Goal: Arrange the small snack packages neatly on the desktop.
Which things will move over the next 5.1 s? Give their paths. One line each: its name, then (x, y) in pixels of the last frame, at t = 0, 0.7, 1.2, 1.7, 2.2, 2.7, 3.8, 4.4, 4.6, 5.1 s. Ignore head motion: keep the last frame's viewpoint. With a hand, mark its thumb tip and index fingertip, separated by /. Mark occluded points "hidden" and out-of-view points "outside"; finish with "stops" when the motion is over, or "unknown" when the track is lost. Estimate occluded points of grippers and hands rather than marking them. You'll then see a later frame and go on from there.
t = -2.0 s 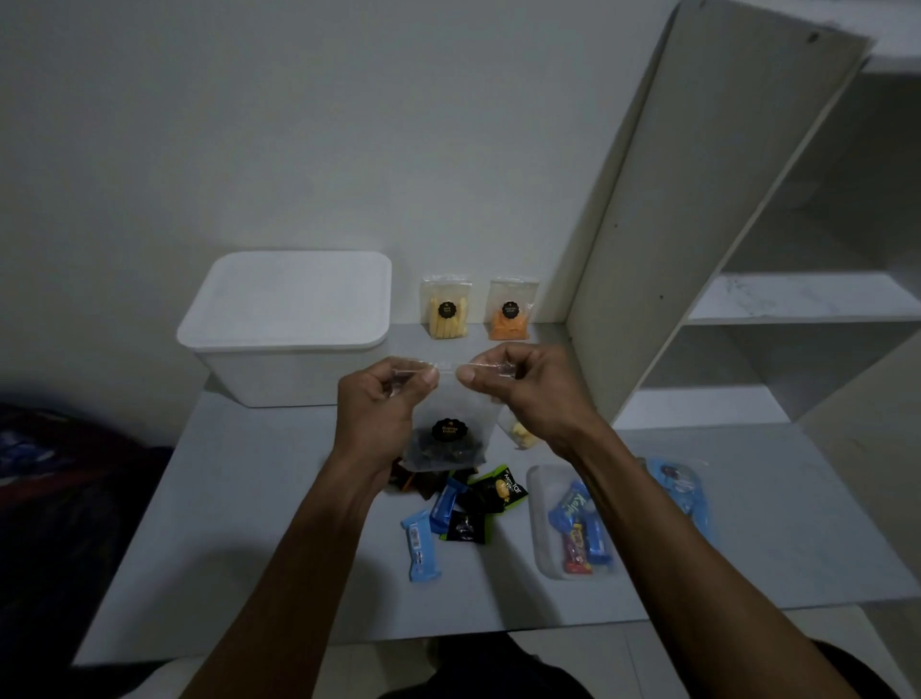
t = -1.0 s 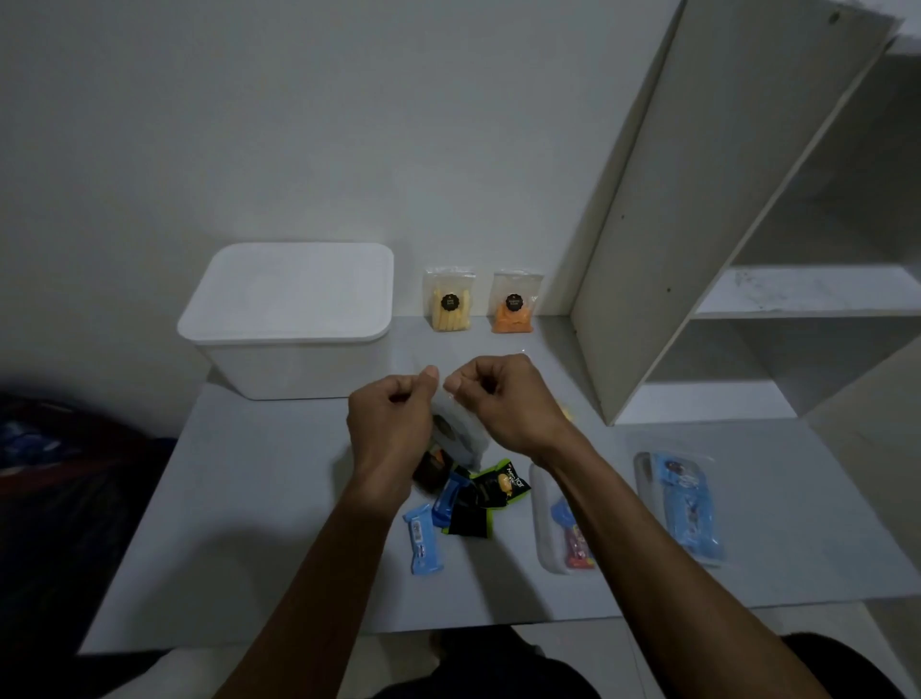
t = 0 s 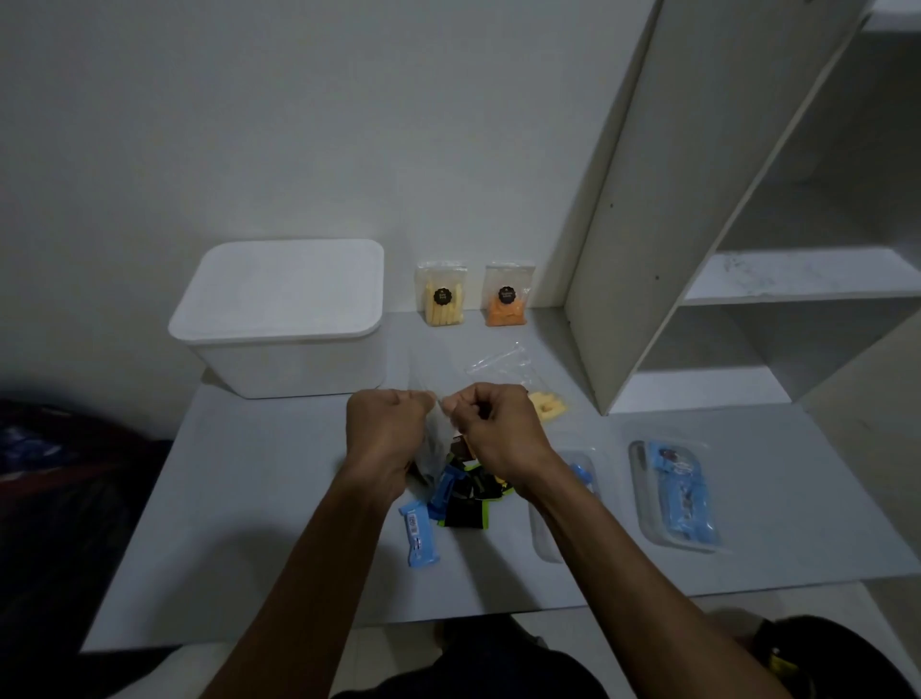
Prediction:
clear zip bag of dark snacks: (435, 440) (470, 433) (495, 375) (524, 267) (521, 279) (513, 283) stops
large zip bag of yellow snack sticks: (521, 383) (521, 383) (521, 383) (521, 383) (521, 383) (521, 383) (506, 340) (482, 366) (476, 384) (452, 395)
left hand: (432, 392)/(435, 397) (445, 368)/(455, 363) (461, 333)/(466, 333) (497, 253)/(499, 255) (496, 270)/(496, 269) (491, 275)/(480, 277) (467, 304)/(472, 308) (451, 301)/(458, 306) (445, 313)/(452, 318) (416, 323)/(423, 328)
right hand: (445, 398)/(445, 415) (507, 387)/(502, 396) (536, 340)/(533, 345) (556, 258)/(553, 260) (541, 269)/(541, 276) (539, 293)/(550, 290) (529, 309)/(530, 309) (465, 303)/(471, 298) (456, 312)/(463, 317) (447, 326)/(455, 328)

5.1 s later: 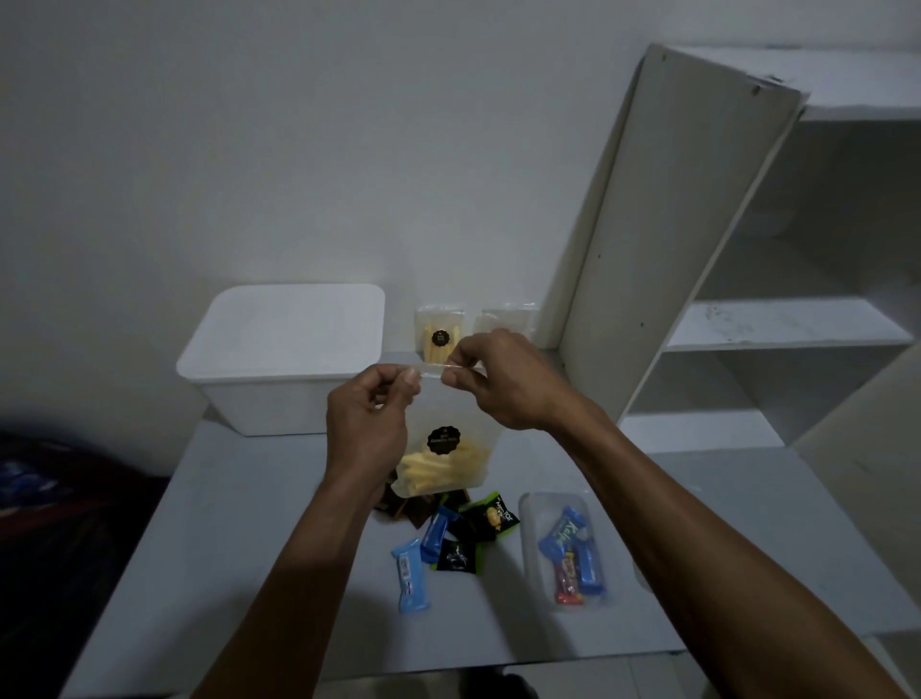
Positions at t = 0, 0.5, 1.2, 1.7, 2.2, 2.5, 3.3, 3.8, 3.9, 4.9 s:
large zip bag of yellow snack sticks: (443, 437) (439, 436) (431, 434) (423, 426) (427, 424) (428, 416) (434, 440) (435, 426) (435, 434) (451, 462)
left hand: (411, 368)/(418, 372) (419, 373)/(424, 375) (411, 373)/(414, 372) (398, 370)/(399, 368) (395, 363)/(397, 364) (379, 359)/(381, 358) (413, 357)/(406, 366) (417, 373)/(423, 386) (417, 371)/(423, 388) (449, 416)/(451, 436)
right hand: (440, 370)/(448, 372) (438, 373)/(444, 375) (451, 372)/(457, 376) (458, 371)/(476, 379) (478, 359)/(485, 369) (491, 347)/(487, 364) (450, 377)/(456, 391) (450, 403)/(449, 410) (450, 406)/(448, 413) (475, 434)/(470, 444)

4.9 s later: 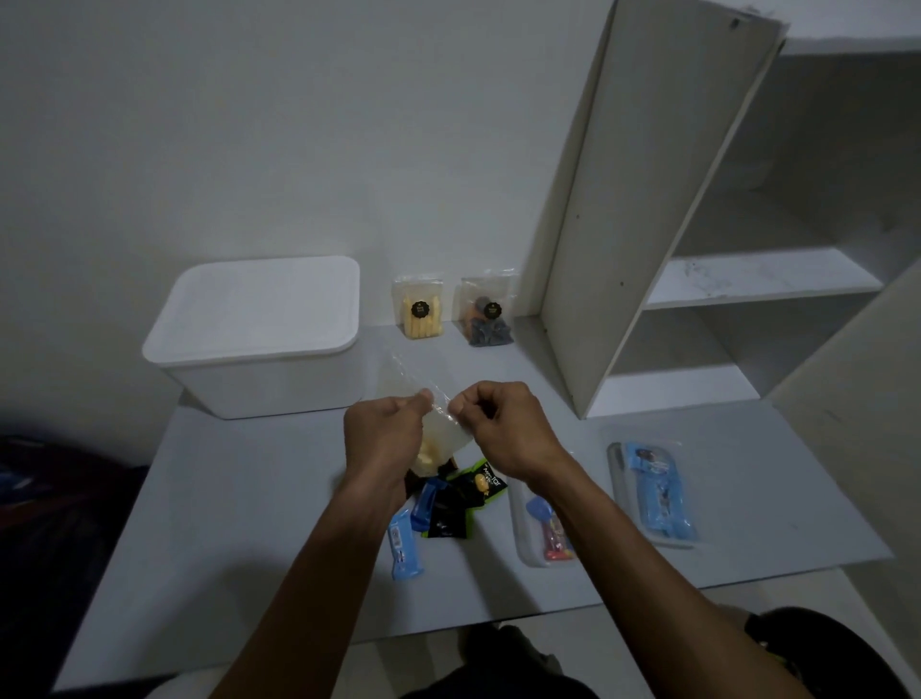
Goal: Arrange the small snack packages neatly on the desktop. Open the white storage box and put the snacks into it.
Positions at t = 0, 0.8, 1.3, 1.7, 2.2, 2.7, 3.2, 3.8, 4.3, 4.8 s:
large zip bag of yellow snack sticks: (435, 431) (450, 414) (446, 336) (425, 315) (418, 319) (418, 311) stops
white storage box lid: (259, 307) (259, 307) (259, 307) (259, 307) (259, 307) (259, 307) (259, 307) (259, 307) (265, 311) (226, 308)
left hand: (428, 385)/(432, 405) (405, 359)/(410, 358) (411, 297)/(415, 295) (394, 278)/(393, 281) (388, 287)/(387, 289) (407, 291)/(394, 294) (308, 296)/(294, 286) (187, 324)/(158, 317) (203, 321)/(173, 312) (149, 325)/(116, 310)
right hand: (456, 401)/(452, 412) (516, 370)/(512, 373) (494, 293)/(490, 298) (461, 275)/(460, 283) (452, 279)/(451, 285) (455, 290)/(458, 289) (396, 300)/(401, 297) (320, 304)/(348, 290) (325, 302)/(360, 290) (286, 303)/(335, 277)

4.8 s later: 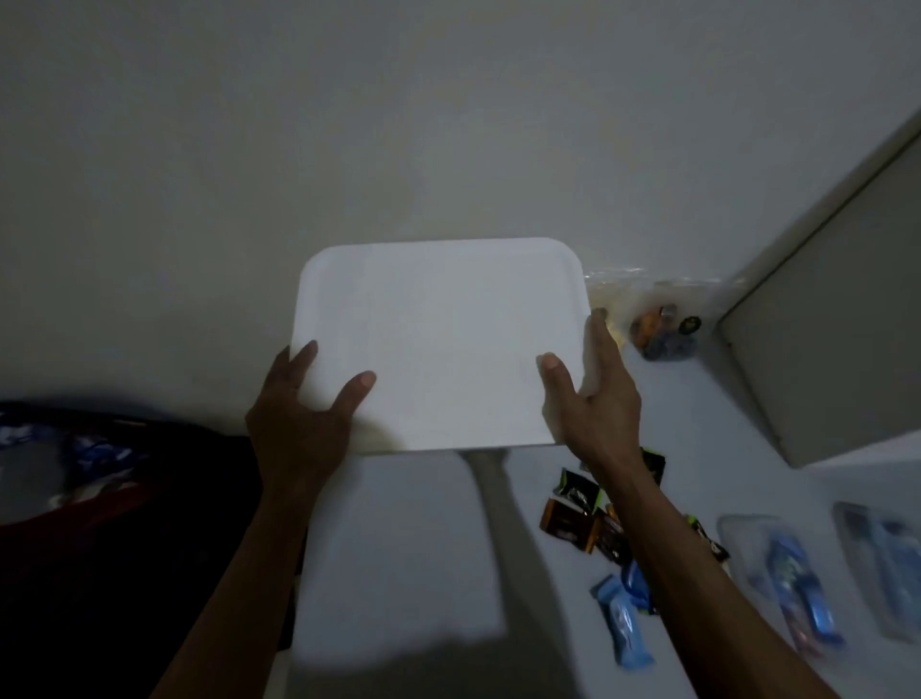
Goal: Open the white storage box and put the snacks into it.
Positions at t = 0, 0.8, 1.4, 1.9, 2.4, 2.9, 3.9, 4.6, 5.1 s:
clear zip bag of dark snacks: (679, 323) (679, 323) (679, 323) (679, 323) (679, 323) (679, 323) (695, 336) (583, 256) (511, 318)
large zip bag of yellow snack sticks: (614, 303) (614, 303) (614, 303) (614, 303) (614, 303) (614, 303) (619, 332) (509, 237) (481, 294)
white storage box lid: (440, 343) (422, 581) (424, 577) (425, 575) (446, 511) stops
left hand: (368, 376)/(312, 345) (372, 641)/(311, 583) (387, 633)/(313, 584) (391, 628)/(324, 582) (570, 506)/(531, 465) (647, 309)/(593, 295) (627, 292)/(621, 302) (514, 144)/(502, 144) (487, 241)/(479, 243)
right hand: (550, 357)/(601, 316) (495, 606)/(544, 563) (505, 605)/(550, 566) (512, 604)/(554, 562) (677, 502)/(693, 476) (748, 311)/(767, 294) (738, 301)/(731, 297) (643, 168)/(646, 164) (522, 274)/(529, 271)

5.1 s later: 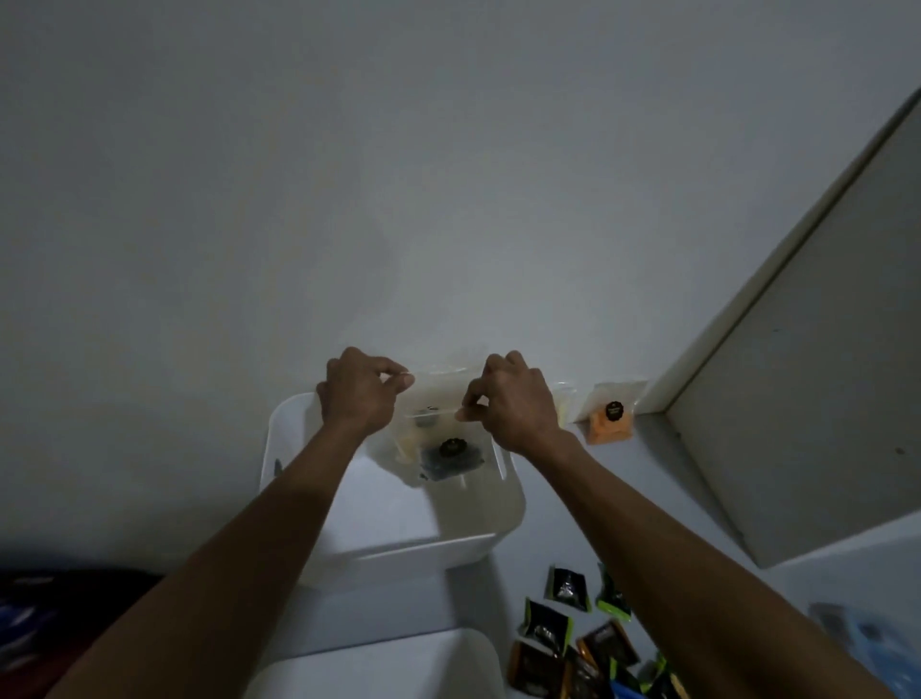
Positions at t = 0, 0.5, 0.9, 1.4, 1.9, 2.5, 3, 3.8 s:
small zip bag of yellow snack sticks: (563, 404) (563, 404) (563, 404) (563, 404) (563, 404) (562, 414) (577, 425) (517, 366)
small zip bag of orange snacks: (613, 412) (613, 412) (613, 412) (613, 412) (613, 412) (613, 413) (620, 420) (620, 363)
left hand: (415, 373)/(408, 375) (412, 396)/(410, 397) (413, 390)/(401, 383) (490, 399)/(472, 385) (563, 403)/(550, 389) (542, 408)/(540, 402) (567, 416)/(555, 421) (496, 320)/(497, 319)
right hand: (455, 407)/(463, 400) (453, 416)/(463, 412) (457, 418)/(469, 396) (585, 435)/(601, 413) (665, 390)/(667, 375) (641, 392)/(639, 384) (653, 405)/(656, 401) (637, 311)/(648, 302)

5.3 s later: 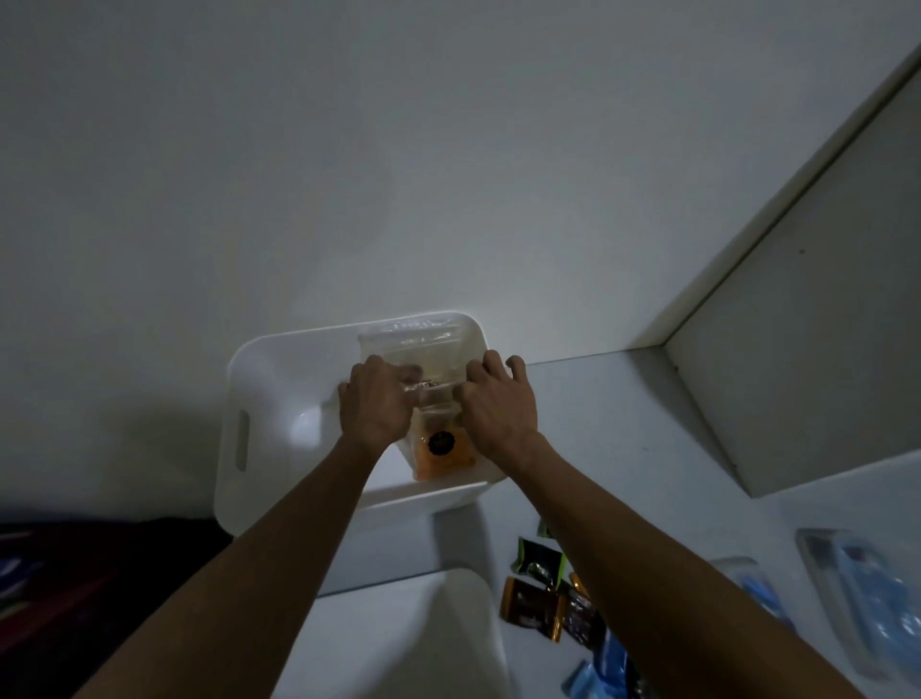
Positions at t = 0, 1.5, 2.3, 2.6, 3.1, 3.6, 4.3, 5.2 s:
clear container with light blue snack packs: (868, 602) (911, 613) (817, 642) (804, 648) (810, 655) outside outside (322, 422)
clear container with blue and red candies: (754, 591) (754, 591) hidden hidden (762, 659) (683, 697) outside (336, 456)
left hand: (426, 389)/(425, 378) outside outside/(803, 653) outside/(791, 661) outside/(785, 643) outside outside (302, 435)/(250, 394)
right hand: (453, 405)/(460, 395) outside outside/(906, 648) outside/(890, 654) (908, 698)/(890, 629) outside/(867, 696) outside (331, 427)/(356, 375)

